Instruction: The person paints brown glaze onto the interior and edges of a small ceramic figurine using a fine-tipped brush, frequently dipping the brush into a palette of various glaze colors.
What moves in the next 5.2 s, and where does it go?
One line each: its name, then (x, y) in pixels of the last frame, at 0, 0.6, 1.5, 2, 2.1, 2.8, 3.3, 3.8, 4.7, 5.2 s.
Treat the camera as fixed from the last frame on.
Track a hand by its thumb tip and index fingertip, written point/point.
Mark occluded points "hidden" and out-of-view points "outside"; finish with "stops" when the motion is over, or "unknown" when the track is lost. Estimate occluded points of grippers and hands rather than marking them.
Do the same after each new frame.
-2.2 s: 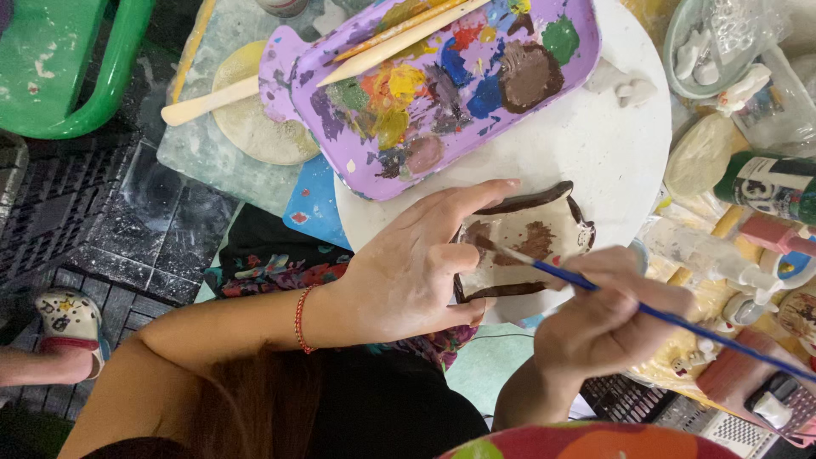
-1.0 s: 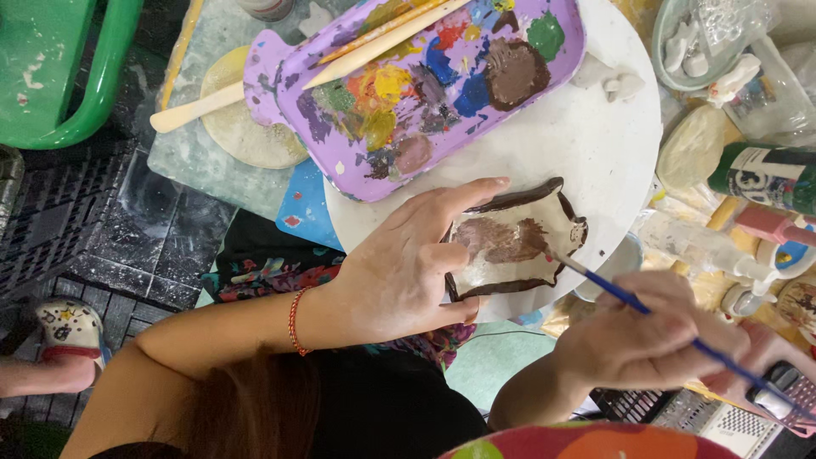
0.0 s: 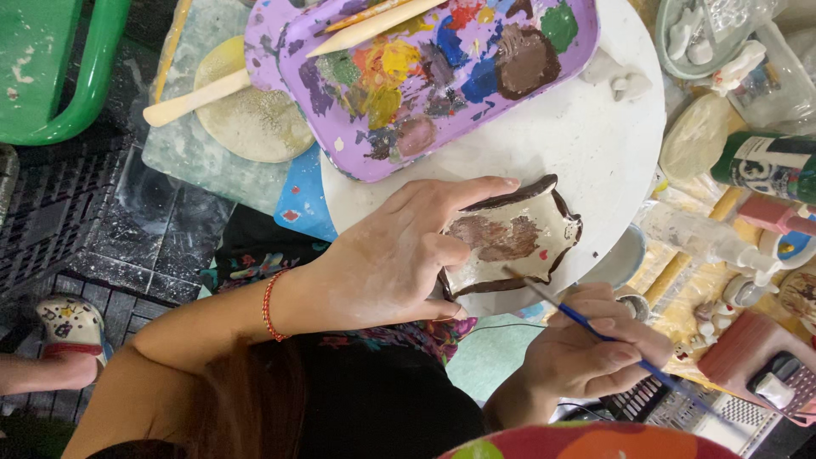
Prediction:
blue-handled paintbrush: (618, 347) (589, 316) (622, 289) (583, 258) (584, 258) (584, 256) (616, 304) (612, 309) (609, 304) (606, 305)
brown-edged animal-shaped ceramic dish: (510, 238) (515, 237) (541, 227) (542, 222) (543, 222) (541, 224) (550, 225) stops
left hand: (468, 329)/(461, 256) (458, 330)/(444, 269) (469, 317)/(463, 260) (467, 312)/(464, 264) (468, 314)/(465, 263) (466, 312)/(461, 265) (480, 295)/(497, 255) (480, 297)/(500, 261) (475, 293)/(511, 259) (481, 297)/(509, 256)
right hand: (629, 361)/(606, 326) (474, 303)/(548, 317) (542, 277)/(562, 277) (517, 258)/(531, 255) (516, 259)/(532, 257) (520, 258)/(532, 252) (562, 287)/(575, 285) (565, 298)/(576, 291) (558, 294)/(570, 290) (557, 294)/(568, 291)

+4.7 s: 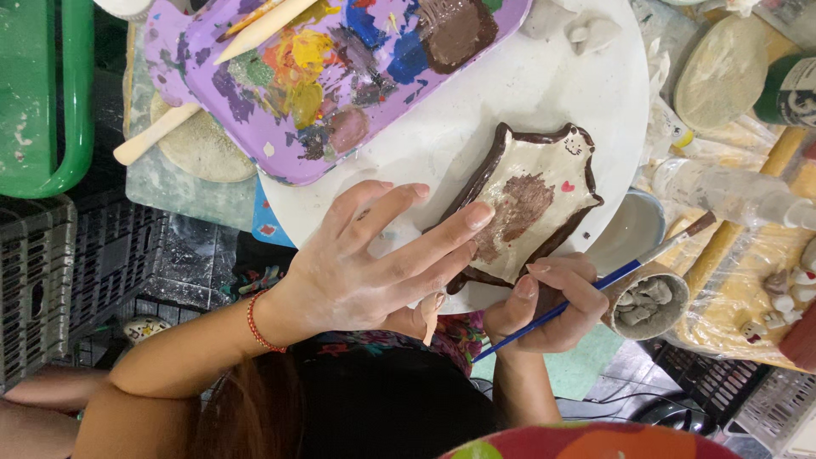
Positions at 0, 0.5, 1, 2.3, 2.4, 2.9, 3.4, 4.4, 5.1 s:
blue-handled paintbrush: (597, 286) (596, 287) (593, 287) (585, 293) (584, 291) (576, 292) (569, 291) (622, 326) (617, 319)
right hand: (536, 280)/(555, 274) (537, 279)/(555, 274) (534, 279)/(552, 274) (614, 334)/(598, 276) (610, 330)/(596, 276) (601, 328)/(592, 275) (595, 329)/(592, 274) (628, 321)/(617, 296) (631, 317)/(611, 293)

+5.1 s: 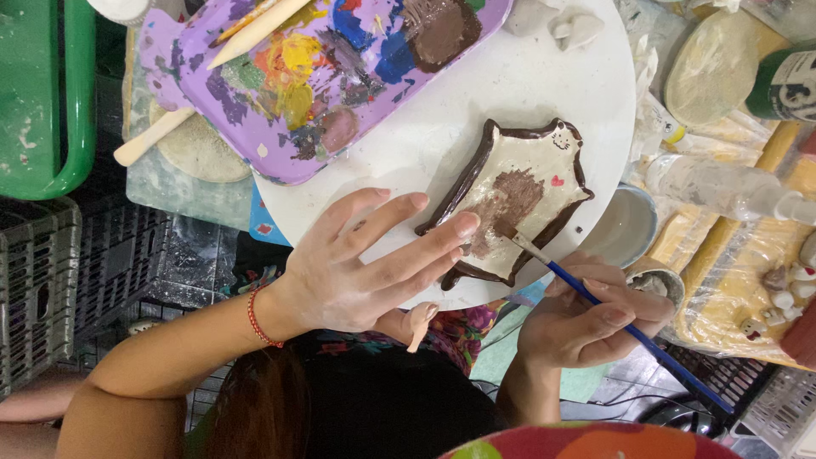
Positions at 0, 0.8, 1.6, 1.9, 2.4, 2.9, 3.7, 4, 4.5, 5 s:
blue-handled paintbrush: (613, 315) (617, 329) (638, 310) (636, 318) (653, 333) (598, 285) (578, 272) (578, 271) (571, 271) (567, 272)
left hand: (434, 293)/(454, 244) (443, 282)/(457, 217) (505, 299)/(479, 171) (501, 290)/(477, 168) (487, 284)/(490, 213) (473, 303)/(470, 227) (466, 298)/(469, 203) (479, 306)/(494, 205) (487, 280)/(483, 189) (488, 267)/(509, 175)
right hand: (627, 312)/(608, 290) (592, 315)/(584, 294) (608, 280)/(600, 271) (601, 281)/(599, 272) (657, 326)/(636, 288) (597, 306)/(602, 250) (565, 275)/(573, 227) (565, 276)/(572, 225) (556, 276)/(566, 225) (553, 277)/(561, 227)

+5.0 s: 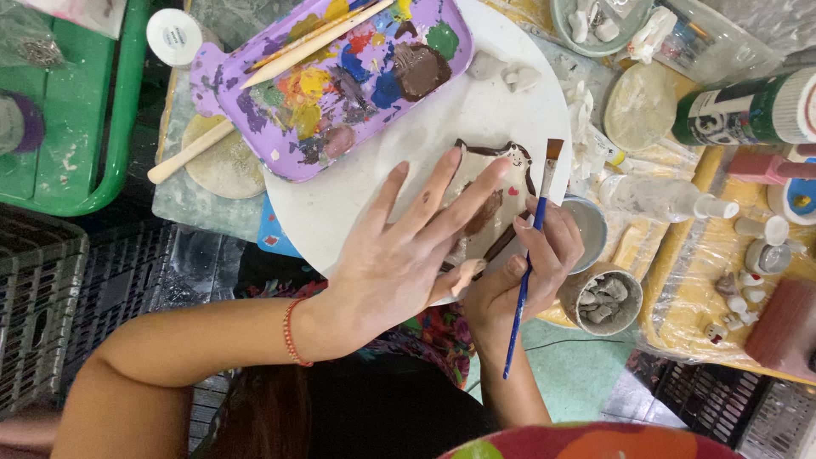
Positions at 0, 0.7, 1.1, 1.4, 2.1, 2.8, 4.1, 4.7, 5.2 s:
blue-handled paintbrush: (530, 258) (532, 257) (529, 256) (529, 257) (608, 267) (495, 135) (534, 289) (490, 284) (522, 300)
left hand: (469, 264)/(480, 184) (454, 254)/(460, 186) (448, 250)/(452, 184) (427, 258)/(434, 217) (429, 236)/(400, 221) (439, 312)/(414, 235) (448, 288)/(411, 239) (448, 288)/(407, 247) (451, 288)/(411, 241)
right hand: (518, 259)/(524, 223) (519, 256)/(525, 222) (519, 254)/(523, 221) (519, 256)/(520, 224) (599, 261)/(611, 253) (457, 106)/(468, 109) (523, 271)/(550, 274) (477, 261)/(498, 256) (531, 304)/(546, 297)

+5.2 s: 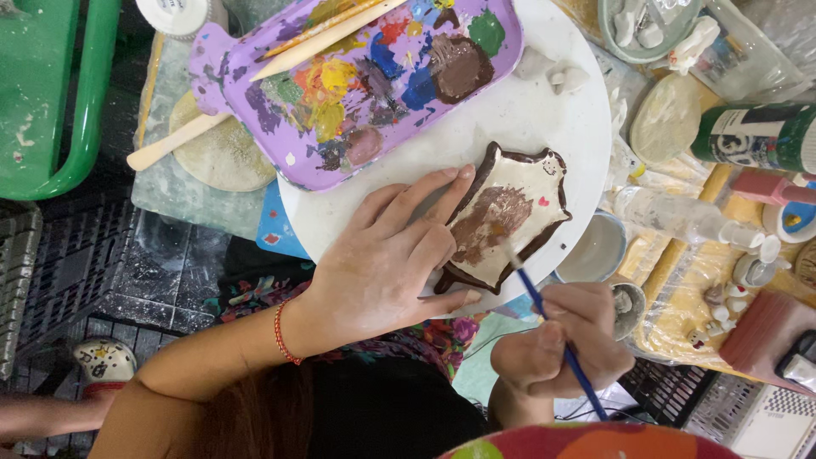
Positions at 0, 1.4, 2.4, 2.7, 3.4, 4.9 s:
blue-handled paintbrush: (549, 321) (609, 285) (659, 307) (676, 321) (558, 180) (557, 274)
purple paint palette tray: (371, 80) (371, 80) (371, 80) (371, 80) (371, 80) (334, 156)
left hand: (471, 301)/(432, 250) (467, 307)/(434, 253) (467, 303)/(428, 259) (464, 302)/(426, 256) (452, 290)/(418, 258) (352, 277)/(384, 228)
right hand: (561, 328)/(575, 320) (602, 263)/(595, 266) (652, 291)/(640, 288) (681, 299)/(656, 294) (512, 137)/(518, 151) (518, 236)/(518, 230)

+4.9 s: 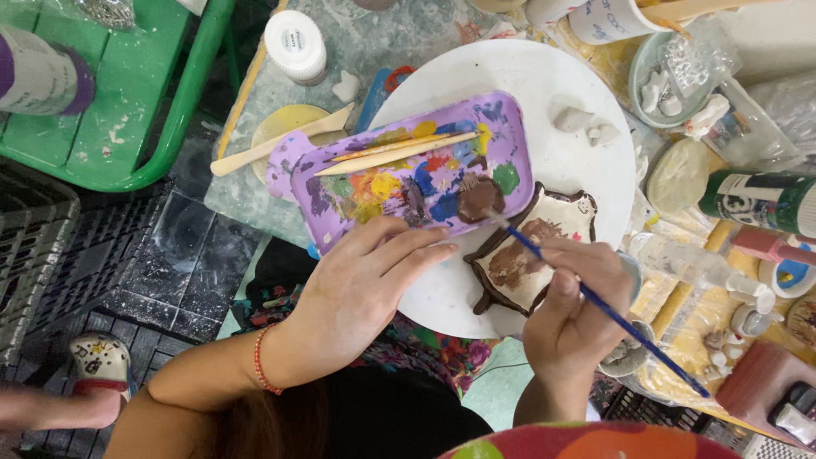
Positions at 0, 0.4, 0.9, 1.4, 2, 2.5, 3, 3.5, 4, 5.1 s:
blue-handled paintbrush: (594, 298) (587, 265) (589, 262) (609, 356) (578, 346) (618, 382) (591, 353) (572, 351) (584, 384) (578, 357)
left hand: (404, 286)/(443, 243) (387, 281)/(429, 254) (401, 282)/(428, 256) (484, 352)/(479, 335) (494, 362)/(481, 331) (499, 364)/(476, 329) (494, 367)/(474, 331) (499, 360)/(477, 325) stops
right hand: (561, 261)/(558, 257) (584, 250)/(565, 247) (581, 249)/(565, 247) (622, 378)/(629, 361) (565, 342)/(580, 330) (642, 414)/(636, 382) (587, 361)/(602, 343) (559, 347)/(578, 346) (604, 416)/(605, 390) (570, 361)/(580, 343)

